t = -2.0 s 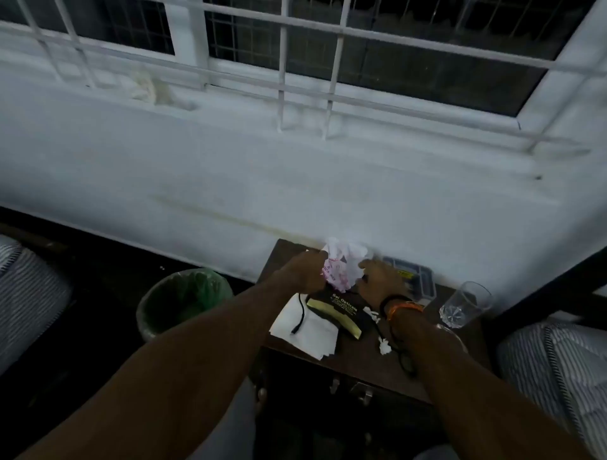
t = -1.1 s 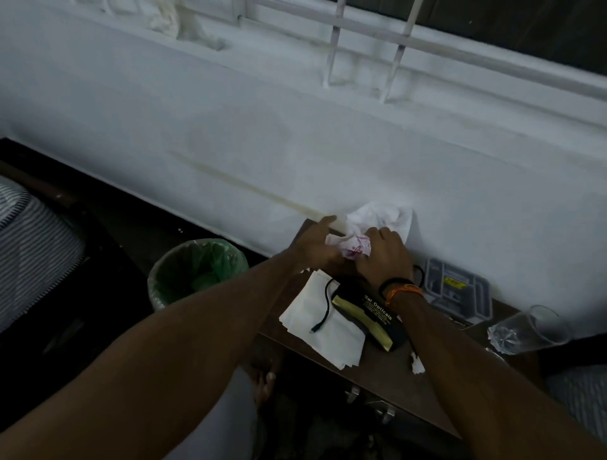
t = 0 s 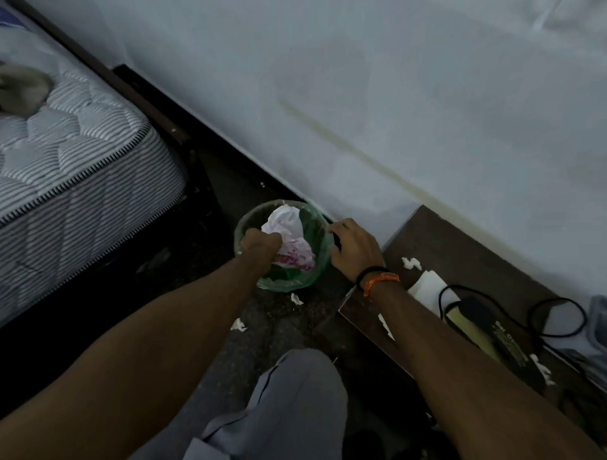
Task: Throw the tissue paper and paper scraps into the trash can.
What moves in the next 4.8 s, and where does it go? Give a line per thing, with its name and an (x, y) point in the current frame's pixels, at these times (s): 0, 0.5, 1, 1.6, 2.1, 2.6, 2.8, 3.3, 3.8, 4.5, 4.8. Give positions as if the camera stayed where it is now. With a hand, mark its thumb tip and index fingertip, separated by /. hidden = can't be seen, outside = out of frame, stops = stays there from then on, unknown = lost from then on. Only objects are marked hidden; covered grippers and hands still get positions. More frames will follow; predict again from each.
crumpled white and pink tissue: (288, 237) (287, 257) stops
white paper scrap: (542, 369) (542, 369) (542, 369) (542, 369) (542, 369) (542, 369) (547, 374) (548, 375) (548, 337) (325, 227) hidden
white paper scrap: hidden hidden outside outside outside outside outside outside outside (377, 258) (325, 248)
left hand: (281, 240)/(264, 239) (305, 239)/(302, 243) (402, 273)/(425, 257) (421, 264)/(416, 263) (544, 336)/(548, 347) (566, 374)/(544, 363) (564, 396)/(547, 352) (556, 379)/(550, 355) (556, 343)/(546, 324) (318, 236)/(320, 233) (285, 241)/(295, 241)
right hand: (335, 243)/(329, 228) (364, 242)/(355, 230) (513, 312)/(499, 299) outside/(602, 379) (540, 439)/(551, 416) outside outside outside outside (378, 262)/(372, 255) (327, 250)/(325, 252)

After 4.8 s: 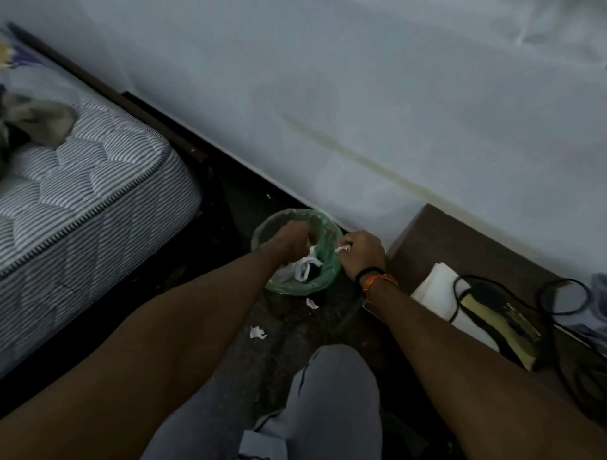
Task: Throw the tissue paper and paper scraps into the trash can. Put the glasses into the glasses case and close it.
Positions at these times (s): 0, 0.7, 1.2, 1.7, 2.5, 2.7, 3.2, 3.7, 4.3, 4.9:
white paper scrap: (257, 333) (257, 333) (257, 333) (255, 328) (258, 318) (261, 300) hidden hidden hidden hidden
white paper scrap: (311, 304) (311, 304) (311, 304) (311, 304) (285, 322) (279, 305) (312, 261) hidden hidden hidden
left hand: (303, 245)/(312, 245) (286, 258)/(296, 247) (255, 284)/(248, 282) (266, 345)/(264, 339) (262, 319)/(252, 303) (264, 303)/(266, 296) (277, 263)/(277, 251) (300, 269)/(294, 240) (429, 301)/(427, 277) (514, 355)/(526, 332)
right hand: (345, 250)/(342, 253) (312, 253)/(308, 236) (288, 310)/(287, 312) (297, 330)/(297, 313) (284, 326)/(283, 321) (277, 306)/(274, 304) (312, 262)/(308, 259) (334, 259)/(328, 244) (506, 301)/(492, 290) outside

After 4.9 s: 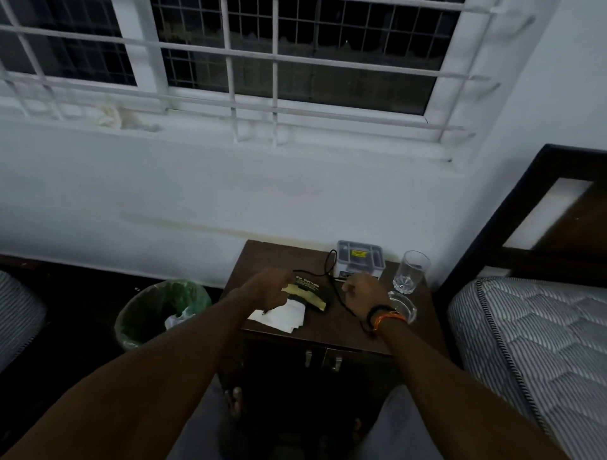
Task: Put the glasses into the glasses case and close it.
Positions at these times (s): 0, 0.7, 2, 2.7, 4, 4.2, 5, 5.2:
black glasses case: (306, 292) (304, 289) (315, 274) (319, 275) (310, 273) (320, 278) (326, 275) (324, 274)
black-framed glasses: hidden hidden hidden hidden (342, 269) (322, 278) (316, 280) (314, 278)
left hand: (282, 294)/(289, 281) (280, 281)/(278, 270) (293, 264)/(297, 251) (300, 284)/(301, 253) (296, 287)/(296, 256) (303, 291)/(305, 259) stops
right hand: (353, 294)/(347, 295) (319, 299)/(326, 283) (337, 257)/(334, 254) (350, 253)/(340, 263) (348, 276)/(349, 276) (330, 282)/(330, 277) (322, 285)/(320, 278) (321, 281)/(318, 275)

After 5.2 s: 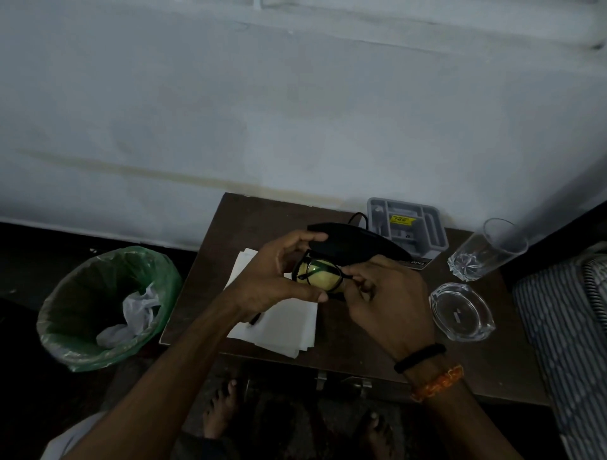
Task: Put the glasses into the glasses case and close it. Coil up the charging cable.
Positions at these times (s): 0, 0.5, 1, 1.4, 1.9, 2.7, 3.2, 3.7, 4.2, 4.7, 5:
black glasses case: (347, 256) (335, 241) (336, 261) (332, 263) (328, 264) (262, 224) (258, 216) stops
black-framed glasses: (336, 275) (330, 255) (332, 268) hidden hidden hidden hidden hidden hidden hidden hidden
black charging cable: (358, 220) (358, 220) (358, 220) (358, 220) (358, 220) (358, 220) (358, 220) (358, 220) (358, 220) (335, 246) (342, 238)
left hand: (324, 300)/(326, 238) (309, 276)/(305, 222) (305, 287)/(295, 227) (299, 244)/(302, 243) (301, 259)/(301, 244) (250, 249)/(235, 220) (243, 240)/(231, 210) (246, 234)/(235, 216) (271, 277)/(248, 254) (301, 246)/(306, 252) (345, 265)/(360, 269)
right hand: (348, 282)/(342, 270) (411, 243)/(413, 239) (398, 240)/(367, 240) (369, 266)/(361, 247) (356, 265)/(356, 249) (341, 263)/(338, 259) (342, 268)/(341, 262) (353, 274)/(351, 272) (353, 279)/(348, 282) (346, 264)/(348, 245) (349, 255)/(352, 221)

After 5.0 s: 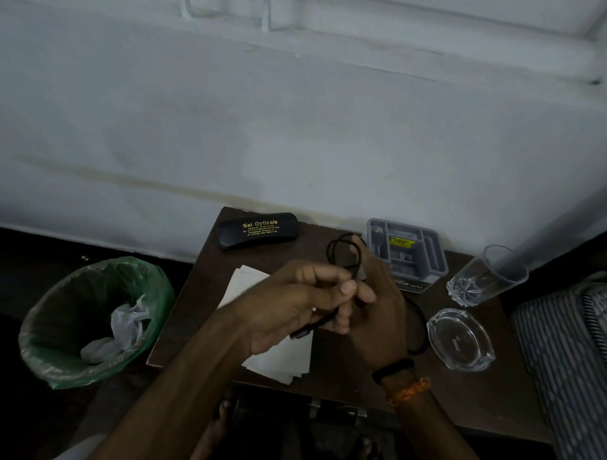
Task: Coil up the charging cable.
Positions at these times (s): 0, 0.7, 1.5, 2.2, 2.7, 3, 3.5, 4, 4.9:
black charging cable: (341, 261) (381, 266) (396, 260) (397, 283) (378, 284) (381, 280) (396, 300) stops
left hand: (344, 291)/(359, 294) (377, 276)/(388, 208) (363, 305)/(399, 314) (377, 317)/(402, 329) (363, 257)/(374, 214) (359, 254)/(372, 232) (356, 259)/(373, 259) (355, 295)/(380, 299) (364, 303)/(385, 318)
right hand: (348, 278)/(351, 243) (373, 271)/(361, 258) (401, 259)/(390, 250) (409, 254)/(400, 241) (363, 274)/(353, 282) (356, 293)/(353, 292) (377, 277)/(375, 273) (387, 267)/(384, 263) (388, 256)/(379, 264)

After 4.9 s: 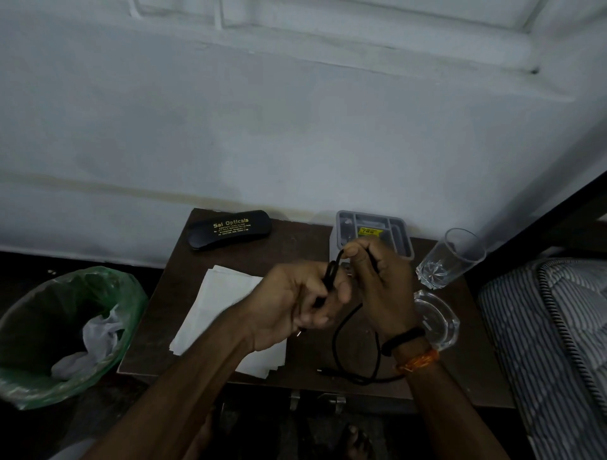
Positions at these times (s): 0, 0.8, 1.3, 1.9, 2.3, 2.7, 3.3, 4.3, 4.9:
black charging cable: (331, 277) (341, 281) (307, 268) (313, 269) (336, 287) (315, 273) (319, 269) (310, 268) (340, 286)
left hand: (328, 290)/(348, 303) (349, 288)/(360, 312) (321, 262)/(339, 251) (320, 269)/(338, 269) (343, 288)/(354, 312) (327, 254)/(335, 266) (333, 267)/(332, 284) (320, 257)/(331, 259) (343, 291)/(362, 308)
right hand: (351, 244)/(343, 253) (361, 238)/(351, 248) (317, 289)/(308, 306) (342, 271)/(341, 288) (355, 261)/(351, 264) (321, 273)/(312, 295) (336, 282)/(341, 296) (323, 290)/(320, 305) (362, 250)/(359, 260)

